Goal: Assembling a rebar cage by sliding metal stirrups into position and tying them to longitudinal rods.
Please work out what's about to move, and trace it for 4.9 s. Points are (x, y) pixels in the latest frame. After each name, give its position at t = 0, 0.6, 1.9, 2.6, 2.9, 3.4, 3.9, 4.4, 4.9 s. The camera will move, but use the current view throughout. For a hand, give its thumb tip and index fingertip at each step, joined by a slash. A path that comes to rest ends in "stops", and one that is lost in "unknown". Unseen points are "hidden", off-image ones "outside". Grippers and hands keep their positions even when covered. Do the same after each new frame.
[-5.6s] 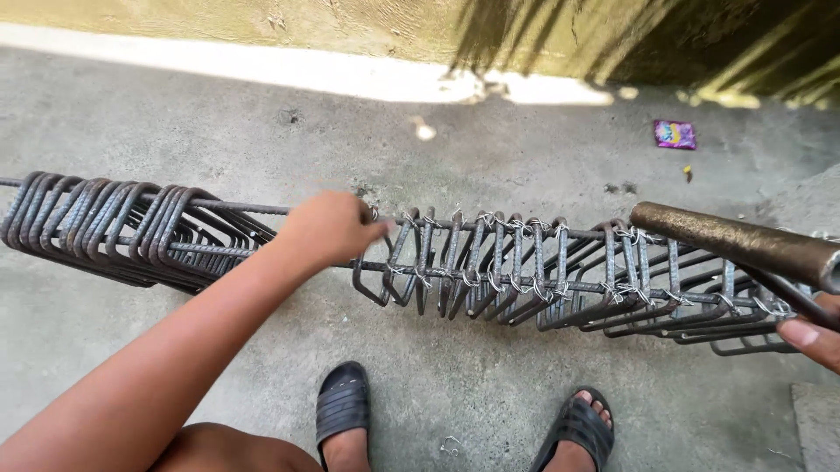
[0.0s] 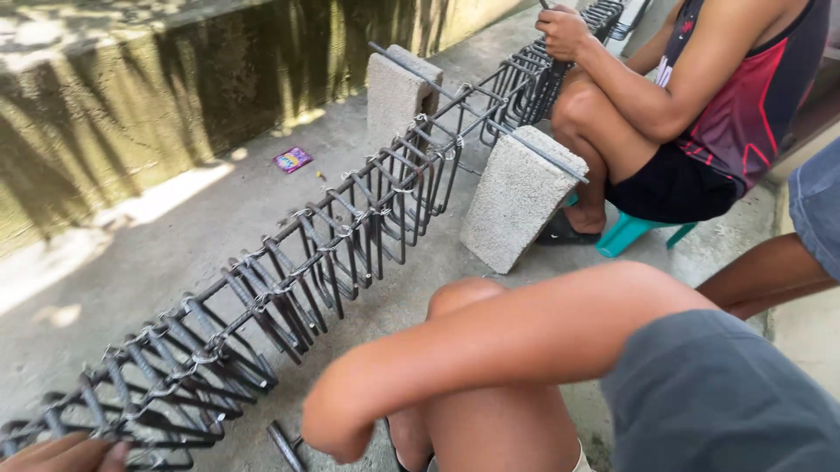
T-shaped metal rebar tool: (290, 446) (290, 446) (290, 446) (290, 446) (290, 446) (290, 446) (290, 446) (290, 446) (235, 417)
bent silver tie wire: hidden hidden hidden (260, 427) (247, 430) (217, 438) outside outside outside
right hand: (342, 444)/(354, 425) (322, 407)/(303, 384) (245, 466)/(283, 459) (276, 457)/(296, 458) (259, 471)/outside (296, 410)/(300, 382) (411, 386)/(421, 373) (393, 393)/(384, 381) (405, 385)/(409, 377)

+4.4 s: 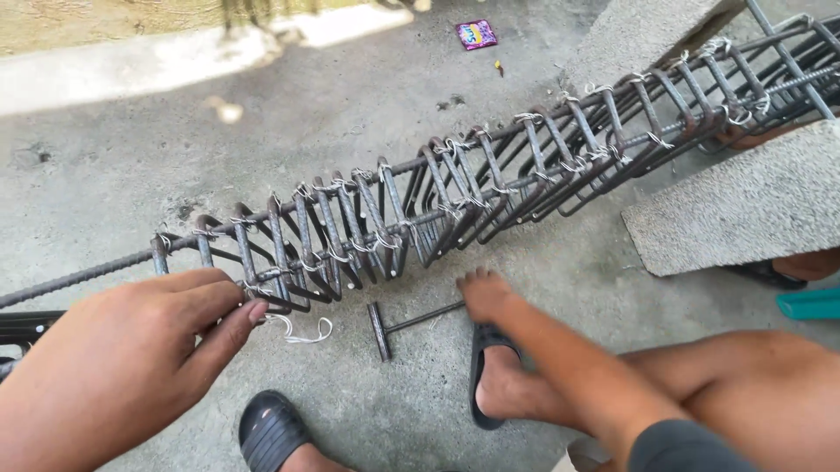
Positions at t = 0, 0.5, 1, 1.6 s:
T-shaped metal rebar tool: (419, 320) (425, 285) (493, 234) hidden
right hand: (472, 300)/(467, 285) (487, 299)/(493, 294) (517, 259)/(519, 248) (510, 262)/(507, 251)

